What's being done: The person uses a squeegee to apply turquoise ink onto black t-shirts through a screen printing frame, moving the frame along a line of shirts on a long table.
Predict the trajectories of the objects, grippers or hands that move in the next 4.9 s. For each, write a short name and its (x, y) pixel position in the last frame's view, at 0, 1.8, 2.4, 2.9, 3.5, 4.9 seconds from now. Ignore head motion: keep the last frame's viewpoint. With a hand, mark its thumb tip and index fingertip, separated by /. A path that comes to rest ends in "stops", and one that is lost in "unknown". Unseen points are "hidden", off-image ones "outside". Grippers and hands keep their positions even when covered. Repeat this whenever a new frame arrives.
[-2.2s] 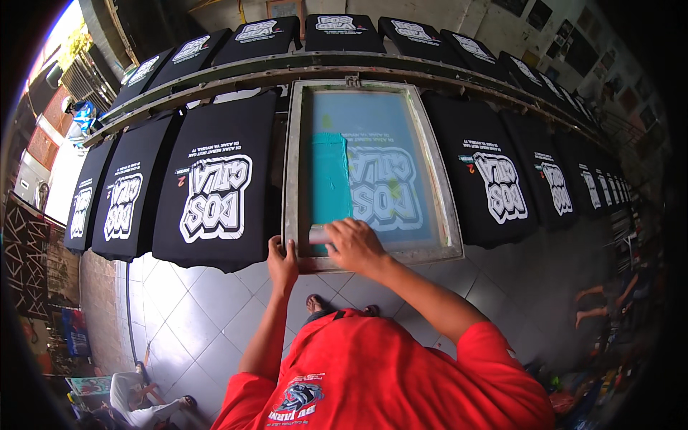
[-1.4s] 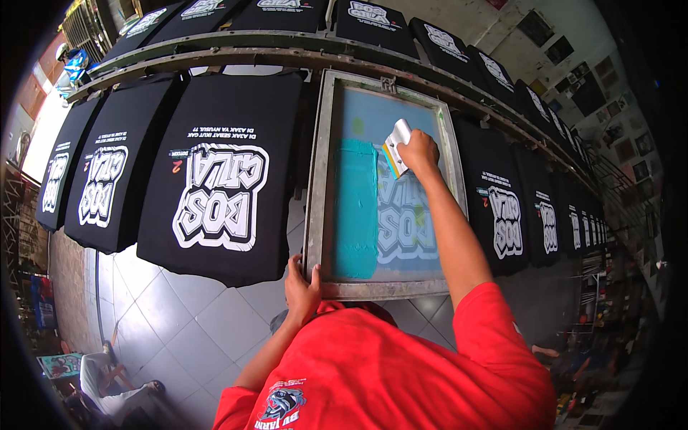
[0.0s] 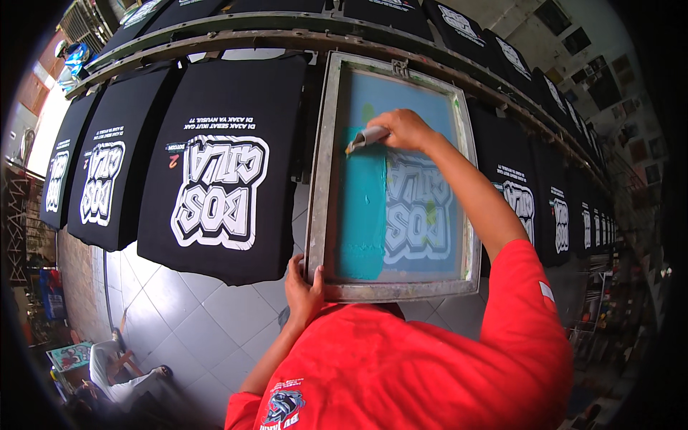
metal screen printing frame: (396, 176) (399, 181) (399, 180) (402, 183) (408, 188) (193, 189)
squeegee with yellow blade: (368, 139) (368, 188) (367, 176) (379, 197) (391, 313) (97, 293)
left hand: (320, 267)/(303, 257) (320, 267)/(303, 256) (319, 267)/(303, 256) (318, 262)/(301, 252) (315, 257)/(301, 246) (116, 247)/(120, 257)
right hand: (383, 139)/(372, 131) (374, 190)/(367, 181) (372, 176)/(367, 168) (384, 187)/(383, 177) (369, 298)/(387, 270) (285, 280)/(283, 288)

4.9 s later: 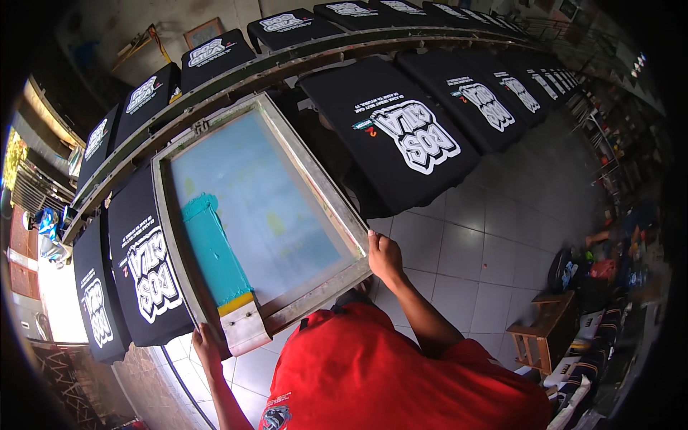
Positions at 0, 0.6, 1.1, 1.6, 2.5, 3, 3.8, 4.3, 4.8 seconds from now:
metal screen printing frame: (256, 213) (259, 197) (265, 190) (265, 191) (253, 191) (245, 189) stops
squeegee with yellow blade: (243, 325) (243, 325) (243, 325) (243, 325) (205, 272) (201, 166) (217, 200) (231, 206) (233, 204)
left hand: (200, 321)/(209, 330) (210, 293)/(216, 308) (212, 280)/(217, 294) (220, 278)/(224, 290) (226, 278)/(229, 287) (228, 281)/(229, 291) (229, 283)/(229, 290) (229, 285)/(230, 292) (227, 279)/(230, 289)
right hand: (371, 231)/(372, 245) (381, 210)/(383, 226) (383, 197)/(386, 215) (379, 201)/(387, 206) (250, 261)/(246, 250) (224, 160)/(226, 147) (231, 195)/(226, 194) (236, 207)/(227, 204) (228, 213)/(226, 203)

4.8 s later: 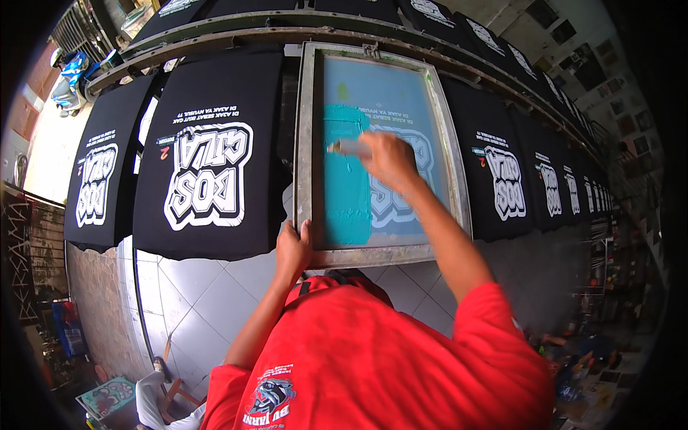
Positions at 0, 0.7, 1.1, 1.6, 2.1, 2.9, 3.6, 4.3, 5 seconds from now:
metal screen printing frame: (378, 150) (382, 157) (384, 156) (230, 167) (188, 168) (197, 151) (211, 152) (189, 150) (185, 147)
squeegee with yellow blade: (348, 148) (175, 244) (175, 244) (175, 244) (175, 244) (175, 244) (175, 244) (175, 155) (191, 110)
left hand: (307, 220)/(298, 231) (297, 218)/(289, 228) (286, 216)/(277, 233) (143, 242)/(149, 249) (125, 232)/(130, 243) (134, 215)/(137, 225) (141, 218)/(145, 222) (144, 219)/(145, 229) (143, 222)/(143, 232)
right hand: (363, 159)/(366, 149) (441, 226)/(460, 216) (473, 218)/(466, 227) (340, 245)/(341, 250) (287, 234)/(294, 242) (306, 222)/(309, 232) (171, 280)/(167, 250) (162, 162)/(162, 150) (187, 117)/(193, 108)

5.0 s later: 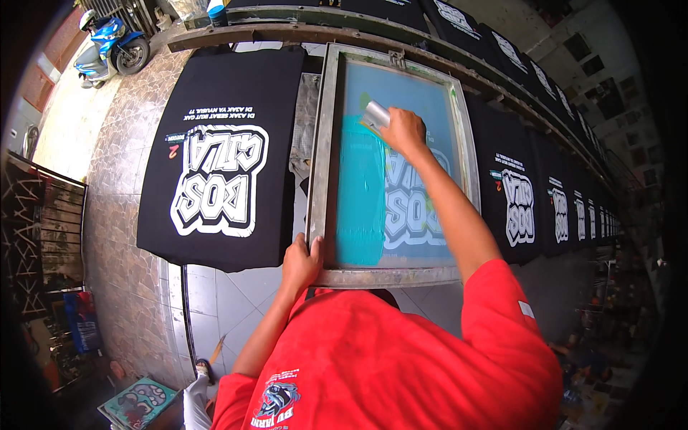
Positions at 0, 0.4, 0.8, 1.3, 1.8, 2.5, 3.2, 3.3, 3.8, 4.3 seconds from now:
metal screen printing frame: (396, 163) (397, 162) (395, 165) (396, 166) (397, 166) (402, 172) (393, 173) (372, 172) (218, 174) (212, 163)
squeegee with yellow blade: (376, 118) (367, 119) (358, 137) (361, 131) (364, 121) (369, 273) (337, 291) stops
left hand: (318, 237)/(306, 247) (319, 235)/(307, 247) (317, 237)/(305, 247) (317, 236)/(305, 247) (316, 237)/(304, 249) (315, 228)/(307, 236) (286, 228)/(279, 245) (259, 232)/(255, 248) (135, 228)/(141, 243) (140, 216)/(145, 229)
right hand: (384, 128)/(390, 121) (373, 128)/(378, 113) (372, 143)/(370, 138) (375, 140)/(374, 136) (373, 128)/(373, 116) (356, 279)/(364, 262) (477, 249)/(468, 257) (467, 256)/(457, 261) (326, 256)/(325, 264) (321, 244)/(323, 253)

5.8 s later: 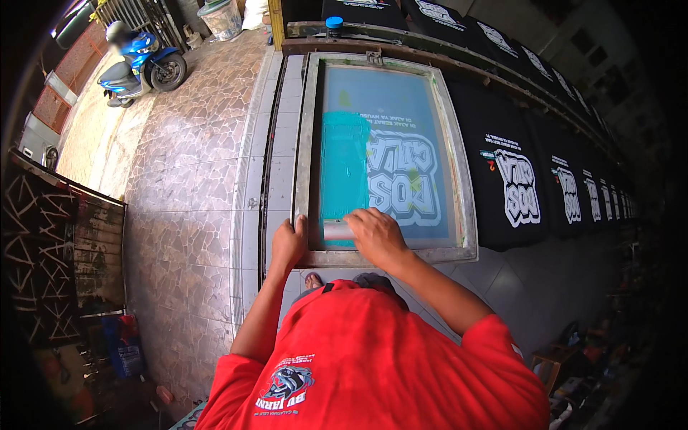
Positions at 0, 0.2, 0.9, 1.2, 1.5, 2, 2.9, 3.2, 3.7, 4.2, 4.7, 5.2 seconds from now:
metal screen printing frame: (383, 155) (380, 155) (378, 152) (377, 152) (376, 151) (378, 153) (380, 159) (382, 162) (209, 166) (149, 150) (203, 48) (253, 4)
squeegee with yellow blade: (341, 229) (340, 191) (337, 145) (336, 116) (338, 164) (342, 106) (338, 247) stops
left hand: (302, 214)/(294, 229) (304, 216)/(295, 231) (304, 221)/(296, 237) (303, 220)/(295, 236) (305, 222)/(297, 238) (304, 217)/(296, 233) (296, 215)/(291, 230) (285, 217)/(283, 234) (131, 253)/(142, 255) (98, 233)/(109, 236) (123, 99)/(127, 110) (185, 24)/(186, 33)
right hand: (357, 236)/(351, 221) (359, 194)/(357, 188) (355, 147)/(351, 145) (355, 126)/(351, 121) (357, 166)/(351, 161) (353, 115)/(353, 102) (450, 222)/(474, 213) (478, 224)/(471, 237) (298, 224)/(305, 239) (199, 163)/(208, 177) (237, 69)/(236, 84) (258, 28)/(255, 42)

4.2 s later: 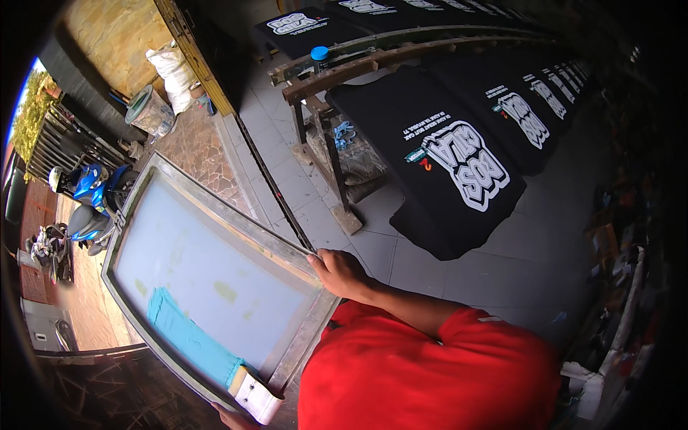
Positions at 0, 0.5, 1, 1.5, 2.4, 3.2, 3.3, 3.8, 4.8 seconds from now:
metal screen printing frame: (215, 279) (197, 138) (211, 71) (234, 27) (262, 5) (304, 3) (306, 3) (288, 13) (293, 23)
left hand: (210, 398)/(218, 391) (129, 243)/(139, 252) (140, 128)/(144, 138) (187, 50)/(187, 62) (231, 12)/(232, 19) outside/(293, 1) outside (310, 3)/(310, 8) (323, 13)/(324, 19)
right hand: (310, 256)/(322, 264) (273, 138)/(280, 155) (251, 89)/(254, 106) (271, 55)/(284, 70) (252, 33)/(254, 45) (262, 24)/(259, 31) (260, 24)/(258, 30) (238, 32)/(238, 37) (241, 39)/(242, 45)

